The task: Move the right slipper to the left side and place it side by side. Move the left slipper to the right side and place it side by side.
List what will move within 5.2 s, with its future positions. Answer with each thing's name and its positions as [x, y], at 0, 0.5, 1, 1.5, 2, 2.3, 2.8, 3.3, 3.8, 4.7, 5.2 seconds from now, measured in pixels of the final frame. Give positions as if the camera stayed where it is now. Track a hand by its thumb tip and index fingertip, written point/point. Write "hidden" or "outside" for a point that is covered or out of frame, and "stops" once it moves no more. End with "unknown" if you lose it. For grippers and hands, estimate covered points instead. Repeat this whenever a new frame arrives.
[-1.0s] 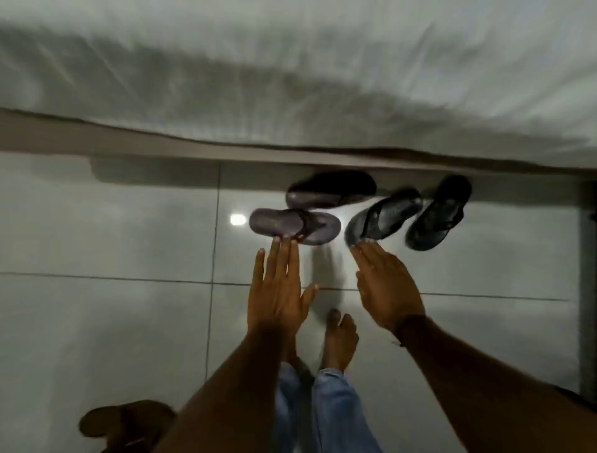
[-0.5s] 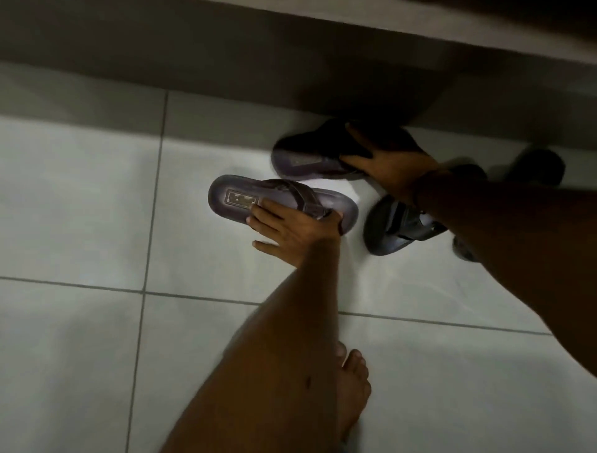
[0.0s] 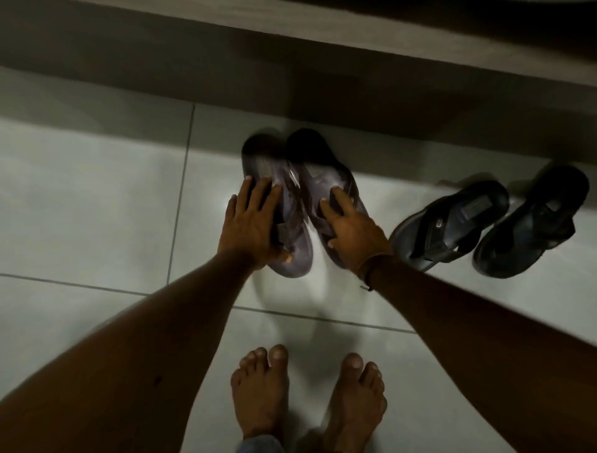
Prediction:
purple-brown flip-flop: [278, 204] [273, 215] [272, 204] [272, 204] [272, 204] [272, 204] [272, 204] [273, 213] [269, 236] [258, 239] [258, 239]
purple-brown flip-flop: [326, 196] [323, 213] [330, 202] [330, 202] [330, 202] [330, 202] [330, 202] [321, 217] [315, 241] stops
black flip-flop: [448, 227] [448, 227] [448, 227] [453, 232] [526, 252] [546, 252] [540, 249] [540, 249] [540, 249] [540, 249] [545, 250]
black flip-flop: [533, 221] [533, 221] [533, 221] [554, 225] [581, 255] stops
left hand: [297, 255]/[274, 183] [273, 270]/[279, 192] [330, 331]/[344, 235] [434, 260]/[505, 198] [535, 297]/[547, 216] [549, 296]/[566, 217] [379, 322]/[365, 239] [266, 271]/[267, 185] [259, 293]/[261, 213] [342, 326]/[347, 220] [570, 317]/[579, 226]
right hand: [331, 240]/[325, 199] [305, 249]/[313, 211] [397, 330]/[427, 279] [512, 257]/[566, 197] [588, 308]/[595, 236] outside [408, 324]/[415, 252] [323, 271]/[331, 199] [315, 297]/[323, 226] [423, 358]/[462, 265] outside

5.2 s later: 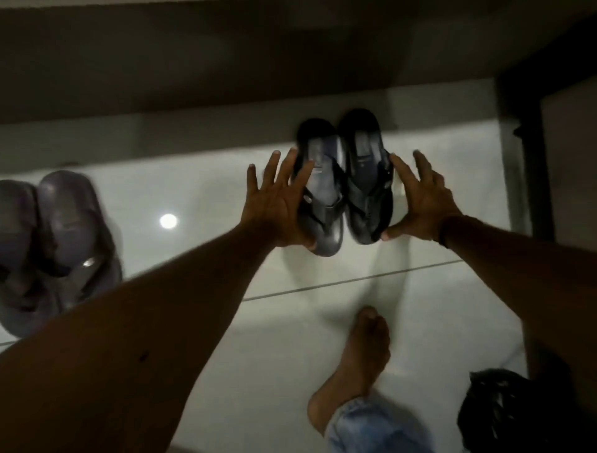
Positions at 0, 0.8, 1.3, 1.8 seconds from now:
black flip-flop: [320, 187] [319, 209] [321, 220] [322, 218]
black flip-flop: [367, 177] [362, 204] [364, 212] [365, 210]
left hand: [323, 245]/[310, 157] [330, 264]/[323, 186] [329, 275]/[324, 198] [332, 274]/[322, 189]
right hand: [379, 241]/[391, 152] [372, 252]/[373, 186] [371, 259]/[374, 193] [377, 259]/[389, 181]

